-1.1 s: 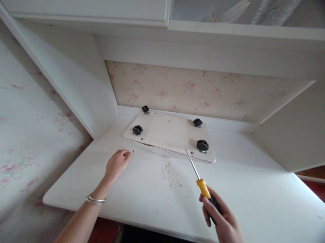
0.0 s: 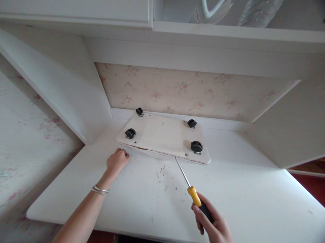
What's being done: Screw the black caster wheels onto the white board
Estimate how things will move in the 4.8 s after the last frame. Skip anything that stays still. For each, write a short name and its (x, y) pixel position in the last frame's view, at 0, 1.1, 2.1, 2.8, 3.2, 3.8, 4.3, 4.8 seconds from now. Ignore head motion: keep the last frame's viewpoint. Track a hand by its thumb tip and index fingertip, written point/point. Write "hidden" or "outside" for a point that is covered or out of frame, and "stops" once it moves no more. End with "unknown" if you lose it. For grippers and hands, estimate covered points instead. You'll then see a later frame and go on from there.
yellow and black screwdriver: (193, 194) (180, 197) (180, 197) (181, 197) (180, 197) (180, 197) (183, 198) (200, 200)
small dark screw: hidden (155, 171) (156, 172) (157, 173) (157, 172) (157, 173) (159, 180) (165, 176)
left hand: (126, 154)/(126, 157) (153, 172)/(155, 173) (153, 173)/(156, 173) (155, 174)/(158, 174) (154, 174)/(157, 174) (154, 174)/(158, 175) (154, 175)/(155, 182) (156, 168)/(158, 166)
right hand: (196, 204)/(194, 194) (183, 205)/(179, 197) (185, 206)/(181, 197) (185, 206)/(181, 198) (184, 206)/(181, 197) (185, 207)/(180, 197) (192, 209)/(183, 198) (210, 213)/(210, 203)

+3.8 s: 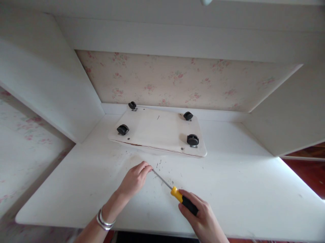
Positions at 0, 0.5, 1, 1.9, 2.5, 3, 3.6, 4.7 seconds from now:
yellow and black screwdriver: (176, 193) (178, 194) (196, 196) (251, 150) (242, 139) (231, 133) (230, 131) (222, 127)
small dark screw: (152, 169) (154, 177) (160, 172) (210, 150) (212, 146) (210, 146) (213, 149) hidden
left hand: (149, 171)/(153, 171) (149, 172)/(150, 178) (150, 165)/(153, 163) (152, 177)/(151, 176) (153, 178)/(153, 177) (153, 179)/(153, 177) stops
right hand: (180, 203)/(176, 193) (187, 205)/(179, 193) (206, 208)/(206, 198) (267, 146)/(278, 144) (250, 131)/(258, 128) (235, 126)/(241, 121) (233, 123)/(237, 118) (225, 115)/(217, 106)

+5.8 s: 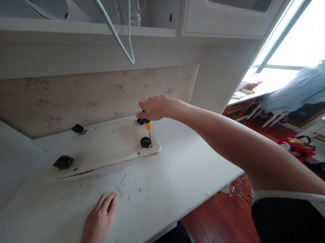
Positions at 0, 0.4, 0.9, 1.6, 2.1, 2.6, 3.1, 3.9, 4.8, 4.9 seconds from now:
yellow and black screwdriver: (149, 126) (152, 125) (154, 126) (154, 126) (154, 126) (152, 126) (156, 124) (154, 125) (157, 122) (157, 121)
left hand: (116, 200)/(117, 198) (116, 200)/(117, 197) (117, 200)/(117, 197) (117, 200)/(117, 197) (117, 200)/(118, 197) (116, 200)/(118, 197) (117, 198)/(117, 196) (157, 156)/(161, 149) (155, 153)/(157, 146) (154, 153)/(157, 146)
right hand: (139, 117)/(142, 109) (145, 118)/(148, 108) (151, 122)/(148, 111) (149, 121)/(150, 113) (149, 121)/(148, 112) (146, 122)/(140, 110) (152, 118)/(155, 112) (150, 120)/(150, 113) (152, 113)/(157, 111) (154, 116)/(155, 113)

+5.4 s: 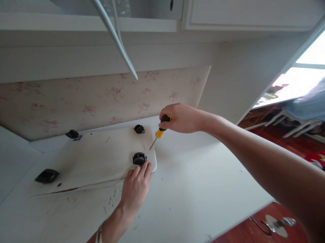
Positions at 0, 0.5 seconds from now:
right hand: (161, 125)/(162, 125) (165, 130)/(165, 131)

